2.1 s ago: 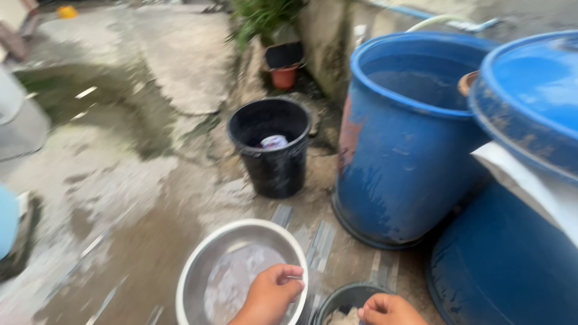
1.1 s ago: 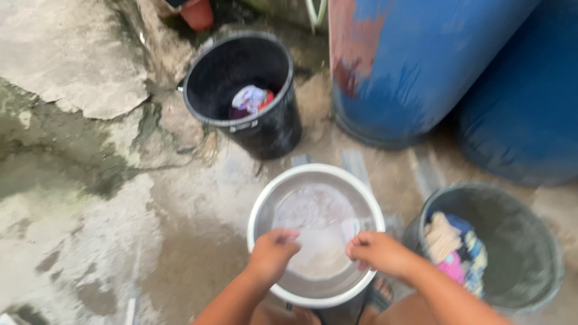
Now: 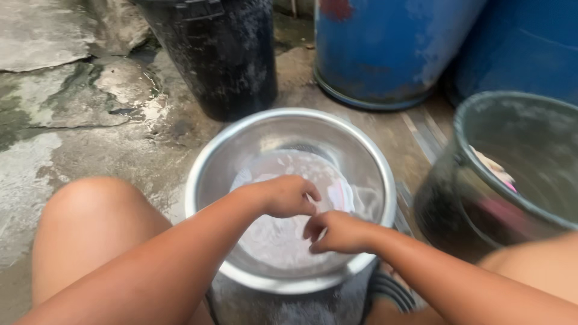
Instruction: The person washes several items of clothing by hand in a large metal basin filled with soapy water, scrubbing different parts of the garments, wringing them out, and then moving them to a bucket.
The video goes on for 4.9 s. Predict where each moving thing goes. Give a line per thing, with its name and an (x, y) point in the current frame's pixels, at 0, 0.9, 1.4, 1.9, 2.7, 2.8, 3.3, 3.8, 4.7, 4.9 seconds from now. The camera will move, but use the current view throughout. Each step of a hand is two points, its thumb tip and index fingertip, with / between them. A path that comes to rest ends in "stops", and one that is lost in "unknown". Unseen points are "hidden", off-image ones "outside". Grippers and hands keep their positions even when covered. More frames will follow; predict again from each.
large metal basin: (290, 200) (296, 216) (287, 218) stops
dark green plastic bucket: (506, 176) (506, 176) (506, 176) (506, 176) (506, 176) (506, 176) (506, 176) (506, 176) (514, 197) (501, 196)
white and pink scrub brush: (341, 196) (341, 196) (351, 213) (340, 210) (333, 203) stops
beige and black printed shirt: (490, 165) hidden hidden hidden (484, 155) (470, 145) (381, 176) (312, 201) stops
pink and mint garment: (508, 187) (508, 187) (508, 187) (508, 187) (508, 187) (508, 187) hidden hidden (444, 123) (316, 106)
left hand: (310, 219)/(311, 205) (297, 245)/(298, 230) (296, 245)/(301, 228) (322, 220)/(327, 203) (348, 198)/(350, 189) (359, 175)/(356, 173) (336, 129)/(348, 148) (374, 172)/(368, 176) (418, 200)/(405, 176) (420, 198)/(412, 183)
right hand: (315, 253)/(309, 238) (355, 316)/(332, 298) (346, 231)/(338, 218) (425, 175)/(422, 167) (508, 140)/(512, 139) (497, 114)/(493, 117) (334, 160)/(329, 152) (445, 198)/(439, 212) (468, 133)/(483, 115) (346, 133)/(362, 115)

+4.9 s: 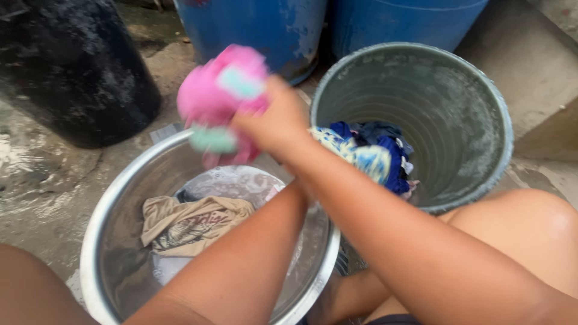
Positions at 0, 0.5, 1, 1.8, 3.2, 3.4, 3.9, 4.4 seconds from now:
dark green plastic bucket: (412, 128) (416, 118) (416, 114) (406, 117) stops
pink and mint garment: (224, 104) (192, 218) (192, 218) (192, 218) (192, 218) (192, 218) (182, 263) (150, 268)
blue and cream floral garment: (357, 155) (313, 138) (284, 134) (213, 237) (238, 300) (234, 275) (230, 298) (230, 298)
left hand: (345, 158)/(334, 147) (346, 157)/(341, 163) (357, 151)/(338, 149) (286, 264)/(282, 260) outside/(188, 307) (195, 273)/(190, 267) (151, 280)/(120, 280) (155, 288)/(98, 273)
right hand: (235, 121)/(246, 95) (346, 150)/(351, 155) (216, 144)/(210, 138) (235, 233)/(230, 231) (225, 283)/(217, 292) (220, 218)/(220, 208) (205, 210)/(200, 190) (198, 262)/(197, 256)

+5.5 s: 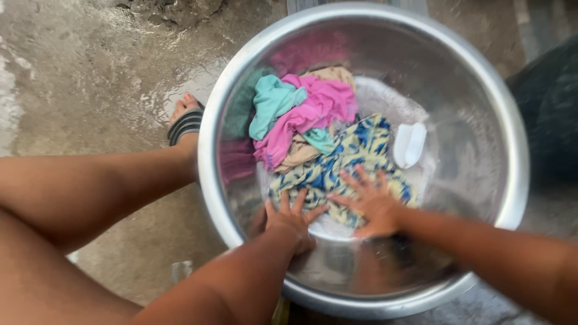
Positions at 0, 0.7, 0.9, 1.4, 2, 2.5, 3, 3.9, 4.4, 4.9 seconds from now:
blue and cream floral garment: (348, 173) (350, 170) (328, 179) (408, 113) (405, 134) (373, 146) (357, 181) (375, 155) (392, 155) (420, 118)
left hand: (316, 246)/(324, 204) (310, 235)/(315, 205) (322, 236)/(315, 197) (371, 38)/(402, 43) (473, 38)/(489, 75) (352, 206)/(331, 201) (370, 204)/(366, 189) (436, 86)/(444, 109) (366, 228)/(351, 218) (443, 34)/(463, 56)
right hand: (359, 238)/(335, 197) (358, 198)/(361, 171) (348, 183)/(344, 182) (491, 151)/(484, 87) (469, 57)/(473, 51) (450, 143)/(454, 141) (385, 185)/(390, 175) (405, 161)/(411, 150) (421, 204)/(409, 178) (558, 54)/(542, 27)

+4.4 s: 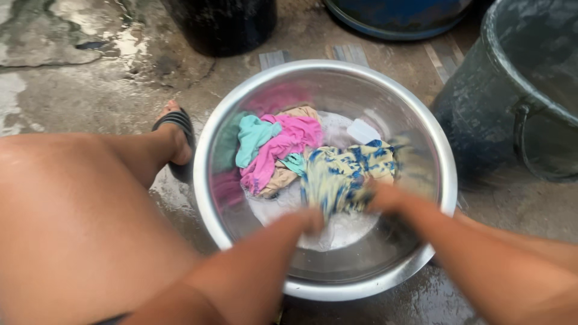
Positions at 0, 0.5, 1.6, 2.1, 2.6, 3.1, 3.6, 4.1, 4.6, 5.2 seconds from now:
blue and cream floral garment: (348, 174) (345, 138) (328, 121) (321, 181) (317, 118) (335, 139) (330, 163) (343, 139) (333, 186) (331, 121)
left hand: (337, 239)/(324, 235) (326, 81)/(343, 91) (305, 82)/(314, 96) (319, 230)/(311, 224) (307, 92)/(316, 97) (350, 78)/(358, 99) (318, 114)/(330, 124) (356, 93)/(357, 106) (330, 162)/(329, 171) (333, 82)/(348, 97)
right hand: (376, 206)/(362, 188) (381, 79)/(371, 66) (370, 93)/(359, 98) (355, 214)/(353, 188) (350, 116)/(349, 90) (339, 99)/(351, 108) (342, 177)/(343, 155) (340, 96)/(347, 96) (347, 219)/(334, 191) (318, 96)/(329, 86)

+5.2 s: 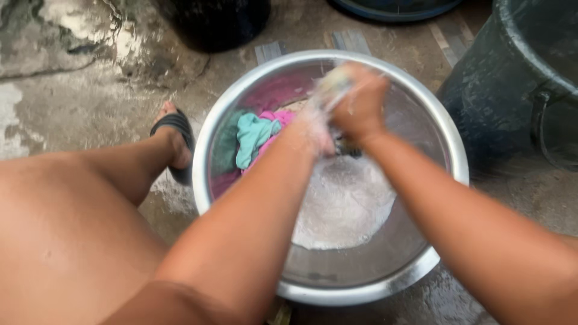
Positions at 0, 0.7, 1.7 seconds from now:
blue and cream floral garment: (336, 113) (361, 141) (354, 182)
left hand: (336, 70)/(353, 85) (347, 95)/(372, 108) (351, 191)/(348, 202)
right hand: (319, 88)/(331, 75) (323, 164)/(317, 150) (402, 207)/(384, 175)

